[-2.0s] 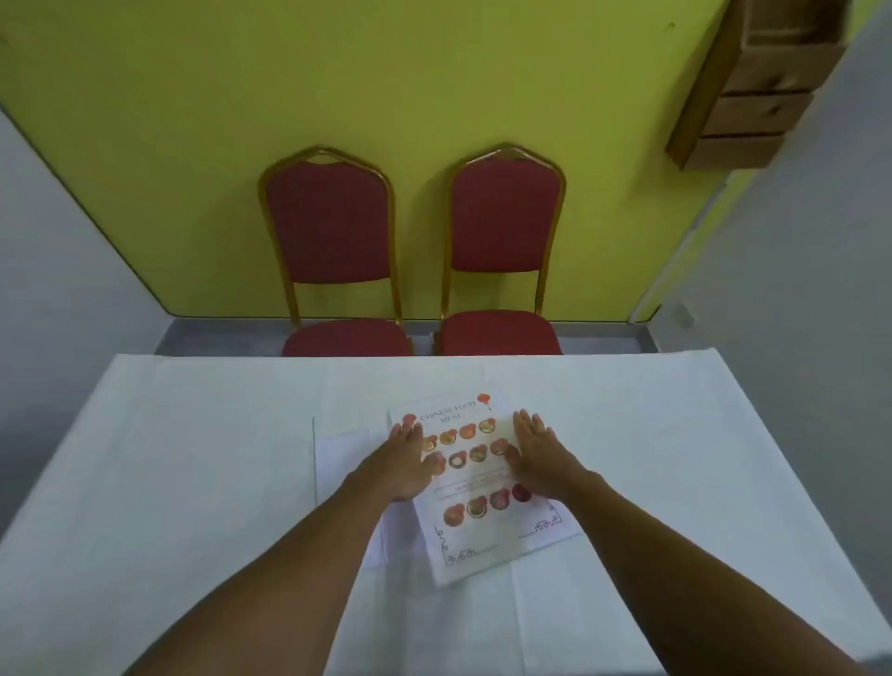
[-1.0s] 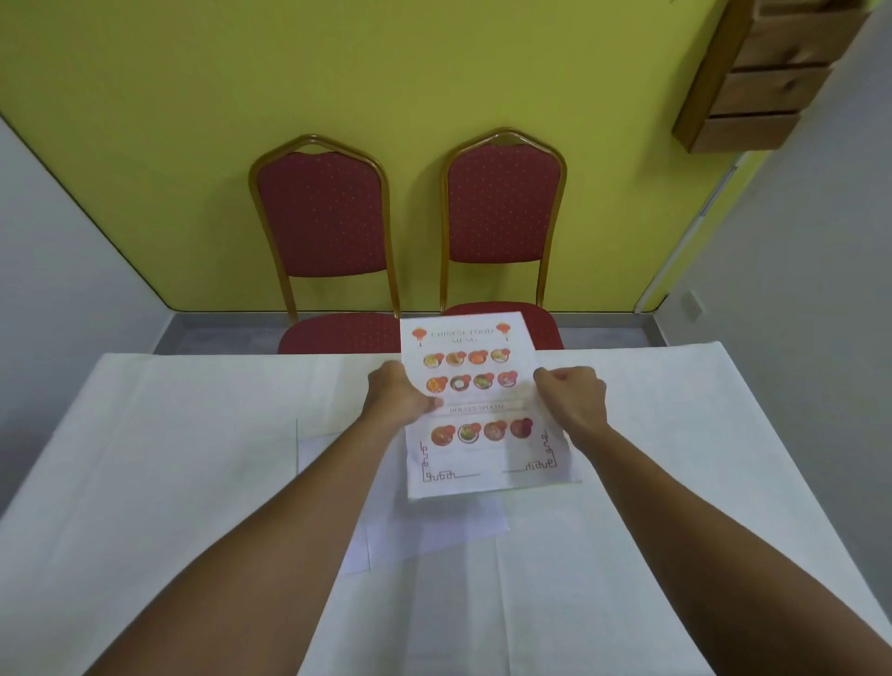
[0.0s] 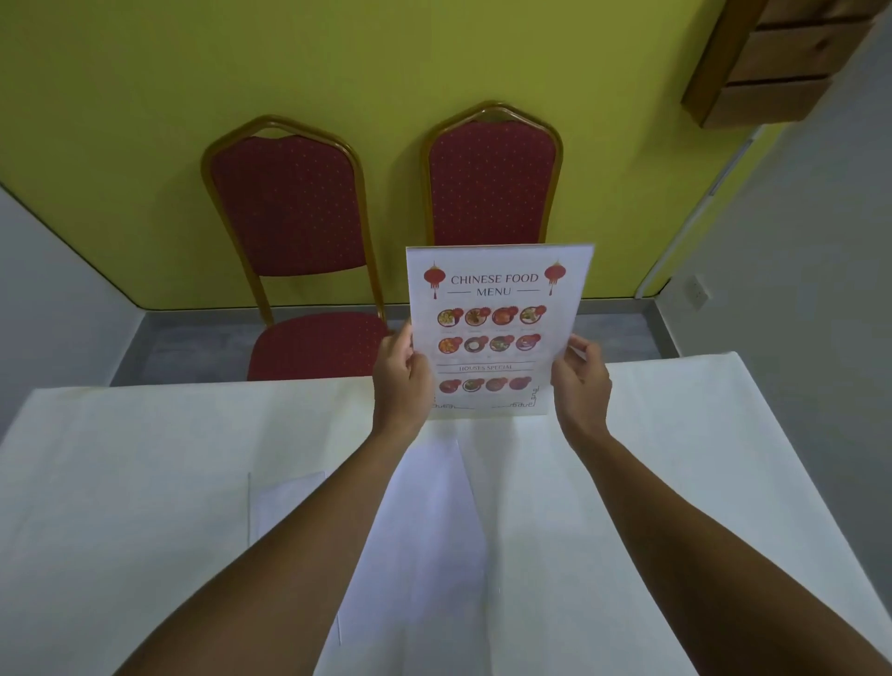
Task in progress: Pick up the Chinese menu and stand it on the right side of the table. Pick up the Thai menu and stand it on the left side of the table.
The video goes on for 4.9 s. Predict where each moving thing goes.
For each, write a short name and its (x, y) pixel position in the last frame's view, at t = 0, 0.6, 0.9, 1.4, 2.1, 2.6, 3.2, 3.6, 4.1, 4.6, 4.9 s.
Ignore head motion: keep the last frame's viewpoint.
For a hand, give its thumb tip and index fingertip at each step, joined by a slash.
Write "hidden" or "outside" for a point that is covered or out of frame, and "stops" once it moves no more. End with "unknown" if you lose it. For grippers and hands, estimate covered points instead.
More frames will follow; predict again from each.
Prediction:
Thai food menu in clear stand: (397, 537) (397, 537) (397, 537) (397, 537) (397, 537) (397, 537) (380, 533) (373, 510) (325, 432) (326, 378) (335, 361)
left hand: (413, 352)/(426, 317) (437, 421)/(416, 374) (444, 415)/(422, 368) (447, 415)/(428, 365) (446, 420)/(423, 374) (395, 521)/(385, 471) (381, 639)/(341, 559) (344, 640)/(346, 573) (205, 502)/(212, 473) (227, 429)/(215, 385) (257, 401)/(236, 358)
right hand: (551, 352)/(563, 339) (535, 412)/(544, 379) (543, 404)/(552, 374) (544, 401)/(553, 374) (544, 408)/(563, 376) (495, 504)/(502, 453) (476, 558)/(478, 517) (519, 517)/(489, 494) (401, 476)/(393, 449) (394, 419)/(368, 390) (395, 378)/(375, 355)

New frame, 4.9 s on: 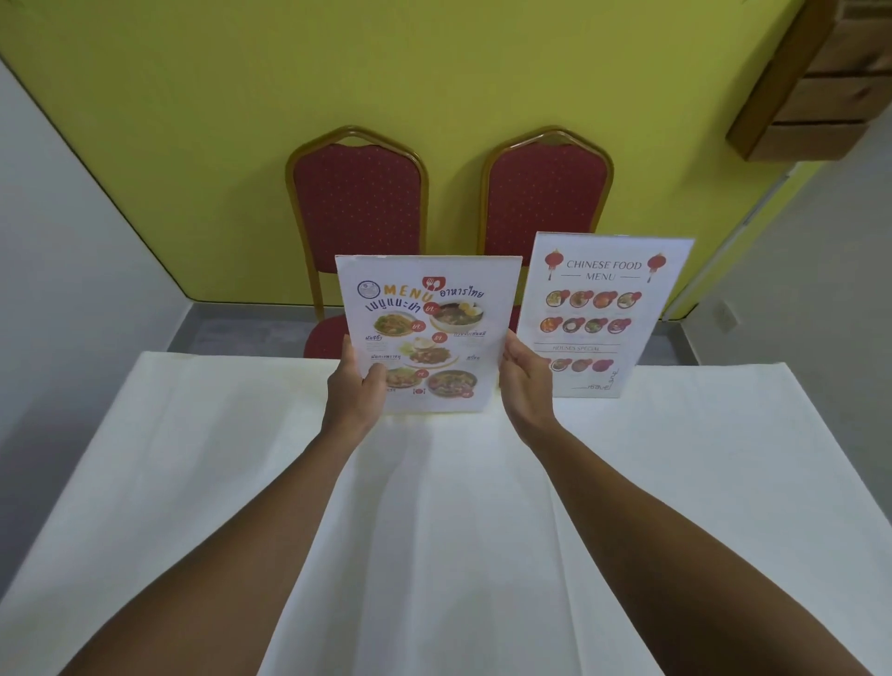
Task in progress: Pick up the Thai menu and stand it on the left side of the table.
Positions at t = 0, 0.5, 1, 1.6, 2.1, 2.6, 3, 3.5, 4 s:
Thai food menu in clear stand: (428, 342) (430, 335) (423, 326) (422, 319) (421, 320) (420, 318) (406, 316) (253, 313) (179, 328)
left hand: (376, 366)/(355, 327) (384, 390)/(366, 353) (381, 393)/(360, 356) (377, 384)/(357, 347) (385, 388)/(363, 351) (380, 383)/(360, 343) (368, 366)/(348, 325) (230, 360)/(212, 328) (169, 368)/(148, 338)
right hand: (504, 352)/(486, 331) (481, 398)/(482, 363) (470, 397)/(477, 362) (464, 394)/(471, 360) (465, 392)/(470, 363) (464, 384)/(474, 349) (461, 373)/(465, 341) (330, 378)/(329, 339) (275, 396)/(269, 355)

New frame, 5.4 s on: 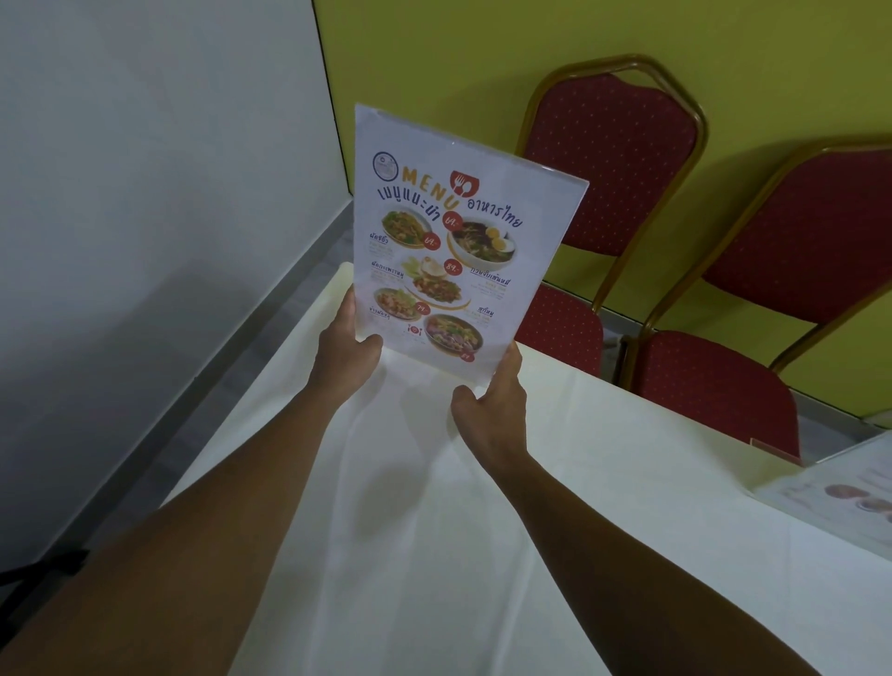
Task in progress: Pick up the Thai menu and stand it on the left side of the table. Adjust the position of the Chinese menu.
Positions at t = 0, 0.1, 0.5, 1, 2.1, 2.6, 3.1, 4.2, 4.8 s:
Chinese food menu in clear stand: (847, 492) (847, 492) (847, 492) (847, 492) (847, 492) (877, 437) outside outside outside
Thai food menu in clear stand: (445, 265) (444, 267) (443, 268) (445, 268) (483, 319) (483, 319) (483, 319) hidden hidden
left hand: (378, 337)/(358, 283) (376, 337)/(356, 283) (375, 339)/(353, 282) (387, 369)/(353, 307) (860, 560)/(830, 475) (891, 523)/(876, 458) outside outside outside
right hand: (455, 396)/(493, 334) (454, 401)/(491, 338) (458, 403)/(490, 342) (468, 415)/(493, 347) outside outside outside outside outside

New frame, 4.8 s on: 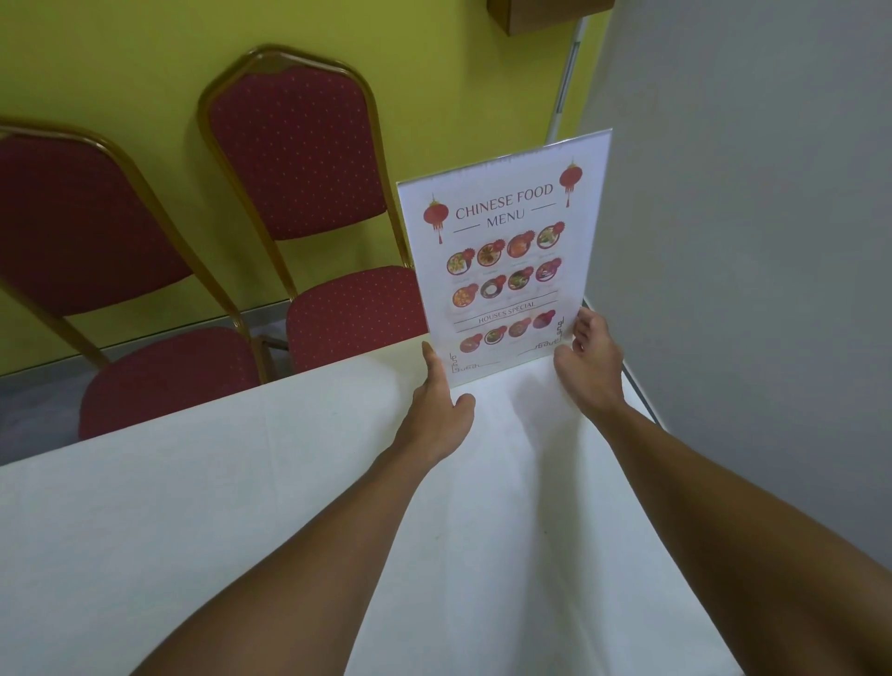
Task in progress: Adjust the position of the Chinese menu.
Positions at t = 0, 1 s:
right hand: (556, 351)/(567, 313) (562, 372)/(566, 321)

